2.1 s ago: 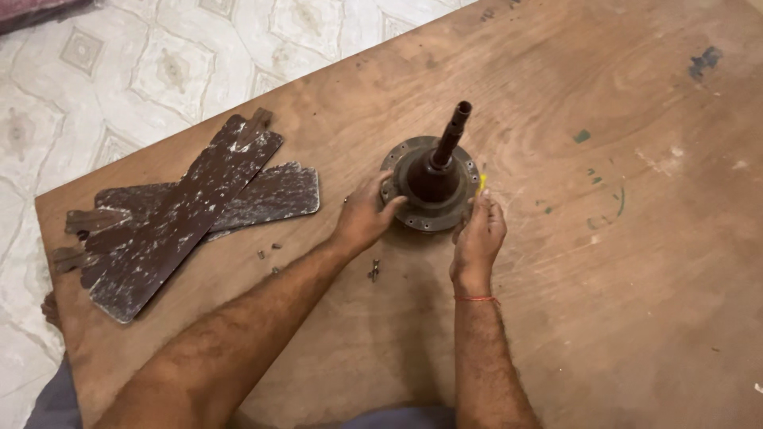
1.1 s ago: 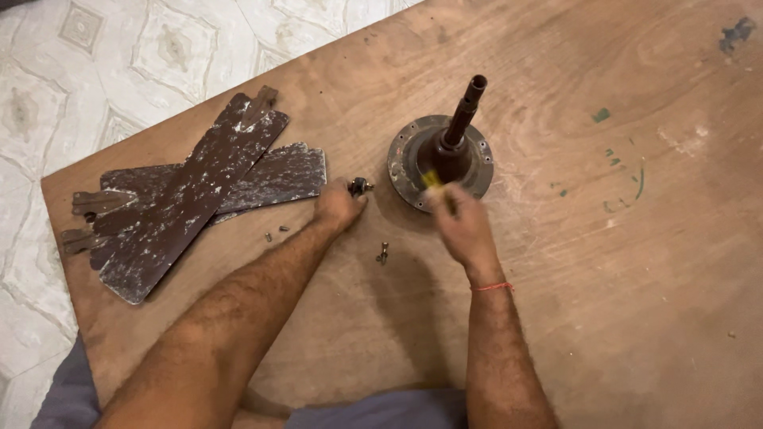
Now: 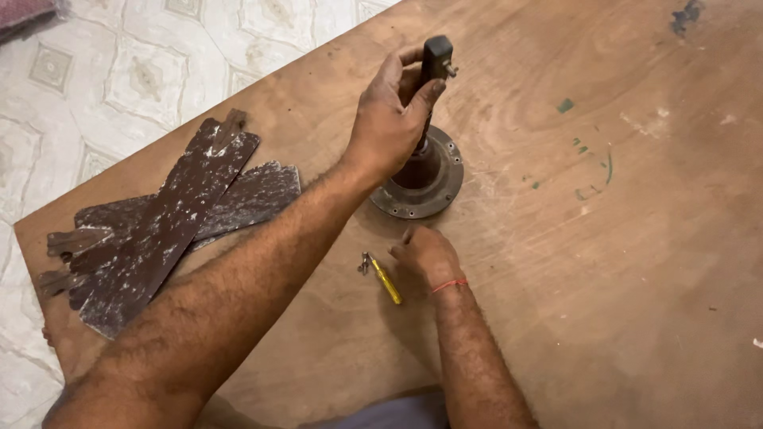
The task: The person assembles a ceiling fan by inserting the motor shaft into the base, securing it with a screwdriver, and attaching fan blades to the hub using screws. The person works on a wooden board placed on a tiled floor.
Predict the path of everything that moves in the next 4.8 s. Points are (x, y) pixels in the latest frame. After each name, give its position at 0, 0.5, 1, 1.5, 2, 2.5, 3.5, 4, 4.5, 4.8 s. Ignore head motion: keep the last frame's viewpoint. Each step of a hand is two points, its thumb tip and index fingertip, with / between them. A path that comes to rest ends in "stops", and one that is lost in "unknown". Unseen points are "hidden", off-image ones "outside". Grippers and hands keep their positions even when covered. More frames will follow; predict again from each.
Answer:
fan motor with downrod: (417, 164) (417, 164) (428, 162) (427, 166) (430, 151) stops
black shackle clamp: (436, 63) (434, 62) (431, 71) (430, 83) (435, 76) stops
long metal bolt: (365, 262) (365, 262) (365, 262) (365, 262) (365, 262) (363, 259) (405, 184) (432, 159) (456, 150) (480, 129)
left hand: (441, 83)/(430, 52) (442, 86)/(428, 56) (439, 99)/(427, 68) (433, 125)/(413, 91) (361, 263)/(348, 257) (366, 263)/(358, 264) (391, 182)/(393, 176) (425, 157)/(421, 148) (449, 144)/(438, 144) (441, 114)/(414, 59)
right hand: (394, 250)/(406, 244) (392, 248)/(408, 240) (390, 243)/(405, 238) (389, 245)/(403, 238) (388, 243)/(401, 238) (383, 243)/(397, 239) (426, 178)/(422, 178) (440, 167)/(438, 164) (461, 158)/(461, 156) (489, 138)/(495, 132)

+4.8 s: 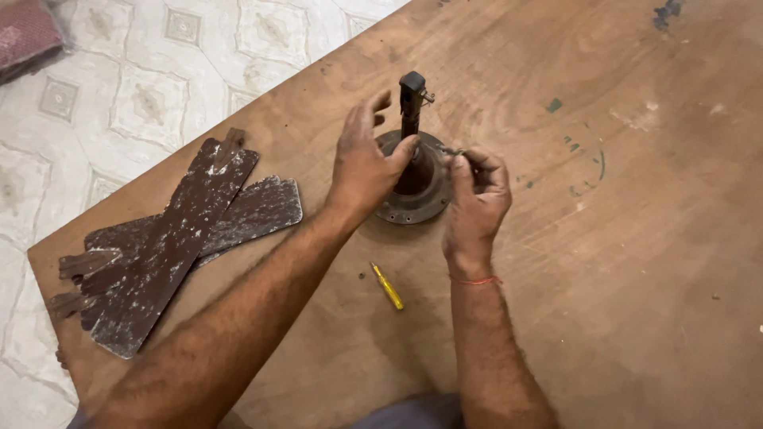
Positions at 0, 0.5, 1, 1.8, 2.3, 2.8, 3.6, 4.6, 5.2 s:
long metal bolt: (451, 151) (456, 112) (442, 121) (439, 129) (437, 130) (439, 130) stops
left hand: (414, 140)/(383, 93) (423, 122)/(411, 96) (421, 120)/(416, 100) (413, 130)/(412, 107) (412, 130)/(411, 107) (414, 132)/(412, 111) (415, 129)/(413, 108) stops
right hand: (460, 159)/(465, 152) (468, 132)/(472, 119) (451, 132)/(455, 121) (446, 138)/(448, 131) (444, 139)/(446, 131) (449, 137)/(449, 129) (457, 139)/(451, 134) (450, 138)/(448, 135) (448, 134)/(448, 128)

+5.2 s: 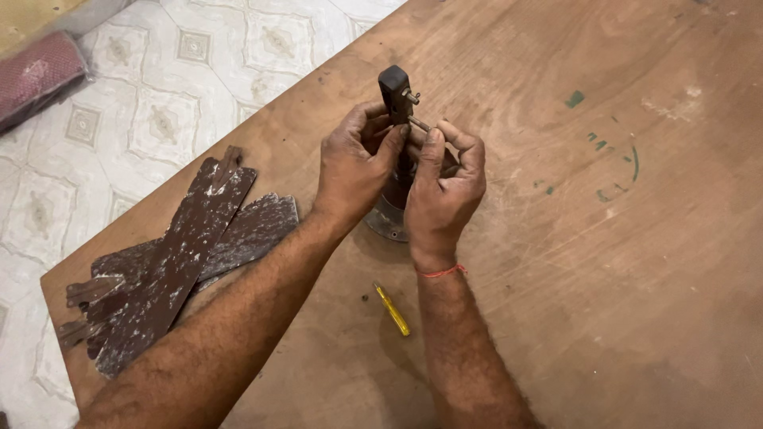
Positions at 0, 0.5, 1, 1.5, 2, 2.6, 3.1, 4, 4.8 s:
fan motor with downrod: (396, 191) (394, 192) (394, 194) (388, 191) (395, 217) (400, 194) (385, 205) (399, 223) (399, 226)
black shackle clamp: (396, 92) (398, 95) (404, 95) (394, 101) (410, 101) (414, 104) (367, 110) (371, 139) (378, 137)
long metal bolt: (421, 126) (414, 129) (411, 123) (408, 121) (412, 127) (417, 133) (381, 137) hidden hidden
small metal nut: (365, 297) (365, 297) (365, 297) (365, 297) (365, 297) (365, 297) (373, 266) (400, 169) (382, 179)
left hand: (402, 128)/(397, 106) (399, 134)/(394, 116) (401, 137)/(399, 114) (394, 132)/(387, 99) (414, 135)/(393, 94) (420, 143)/(404, 102) (384, 142)/(365, 122) (391, 164)/(359, 131) (390, 162)/(360, 130)
right hand: (433, 135)/(434, 127) (416, 136)/(422, 126) (413, 137)/(416, 123) (418, 141)/(414, 119) (422, 144)/(421, 105) (352, 235)/(356, 232) (380, 297)/(383, 296) (401, 169)/(405, 158) (389, 178)/(390, 163)

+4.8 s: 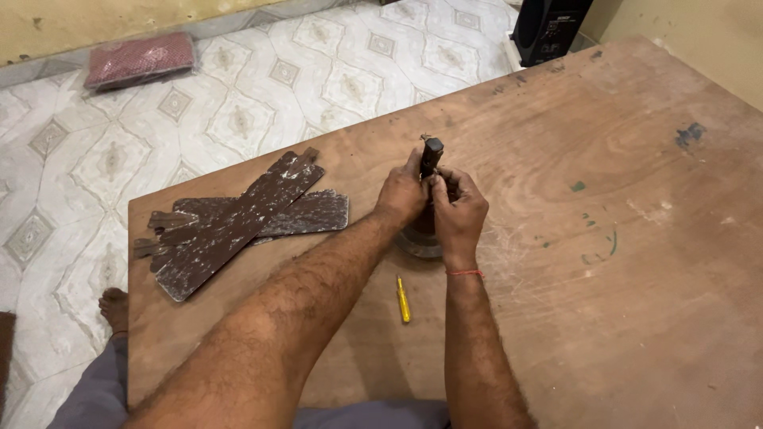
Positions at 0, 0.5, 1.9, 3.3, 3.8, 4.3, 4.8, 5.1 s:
black shackle clamp: (430, 156) (433, 158) (436, 154) (437, 151) (442, 153) (455, 150) stops
small metal nut: (434, 175) (439, 172) (445, 172) (443, 170) (449, 177) hidden hidden hidden
left hand: (433, 174)/(420, 148) (433, 177)/(427, 156) (437, 175)/(430, 159) (442, 171)/(429, 155) (443, 174)/(433, 154) (459, 134)/(460, 152) (462, 133)/(469, 151) (464, 130)/(469, 153)
right hand: (438, 177)/(440, 168) (442, 173)/(443, 177) (454, 173)/(451, 171) (450, 182)/(453, 164) (452, 182)/(450, 173) (456, 185)/(471, 153) stops

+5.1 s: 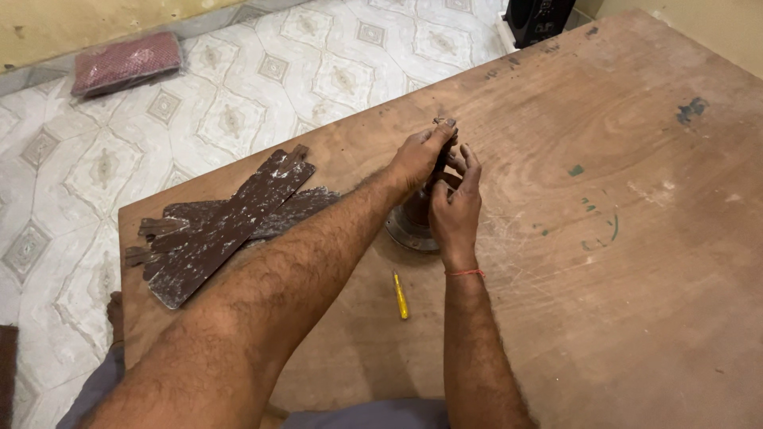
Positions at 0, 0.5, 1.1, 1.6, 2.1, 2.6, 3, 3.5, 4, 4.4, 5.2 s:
fan motor with downrod: (417, 209) (418, 211) (422, 211) (425, 215) (424, 213) (420, 206) (417, 207) (415, 205) (417, 206) (420, 210) (420, 193)
black shackle clamp: (446, 143) (445, 144) (453, 149) (460, 154) (453, 145) (439, 130) (432, 127) (427, 125) (427, 128) (439, 132) (408, 113)
yellow screwdriver: (401, 297) (401, 297) (401, 297) (401, 297) (401, 297) (401, 297) (394, 286) (396, 279) (399, 280) (397, 291) (505, 293)
left hand: (449, 123)/(457, 146) (449, 122)/(454, 145) (457, 132)/(459, 157) (466, 141)/(462, 159) (458, 130)/(462, 152) (450, 115)/(458, 136) (448, 113)/(456, 130) (442, 107)/(449, 128) (440, 113)/(445, 129) (457, 109)/(457, 135) (363, 252)/(361, 220)
right hand: (443, 181)/(459, 149) (441, 180)/(448, 153) (448, 170)/(459, 159) (458, 169)/(462, 170) (457, 171)/(475, 159) (423, 176)/(437, 164) (391, 291)/(398, 281) (395, 293)/(396, 287) (392, 305)/(396, 293) (367, 334)/(392, 307) (508, 369)/(505, 298)

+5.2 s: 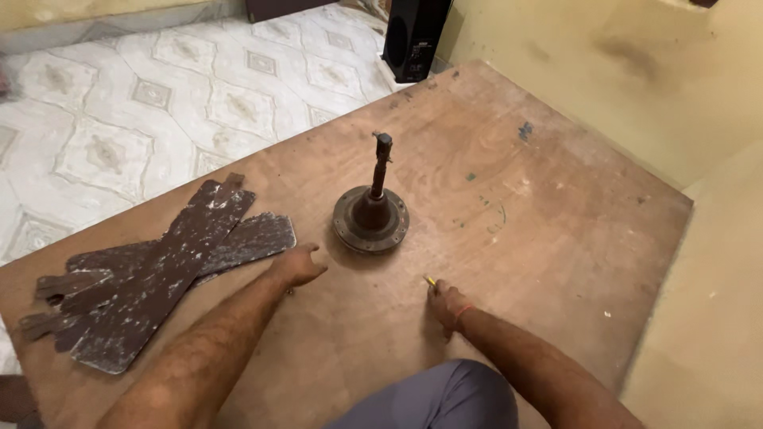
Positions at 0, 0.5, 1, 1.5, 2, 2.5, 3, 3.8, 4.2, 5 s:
yellow screwdriver: (432, 284) (424, 286) (423, 290) (437, 296) (439, 306) (432, 315) (431, 316) (435, 311) (442, 309) (439, 298)
left hand: (326, 267)/(316, 242) (339, 276)/(333, 261) (320, 273)/(311, 255) (351, 201)/(319, 188) (378, 190)/(339, 168) (383, 150)/(366, 134) (380, 146)/(361, 131) (381, 147)/(360, 131) (381, 151)/(353, 128) (384, 143)/(362, 124)
right hand: (447, 339)/(433, 287) (438, 342)/(425, 291) (432, 333)/(426, 295) (437, 332)/(438, 301) (441, 331)/(439, 305) (429, 318)/(430, 311) (429, 322)/(431, 315) (442, 337)/(437, 313) (449, 333)/(443, 309) (441, 318)/(438, 303)

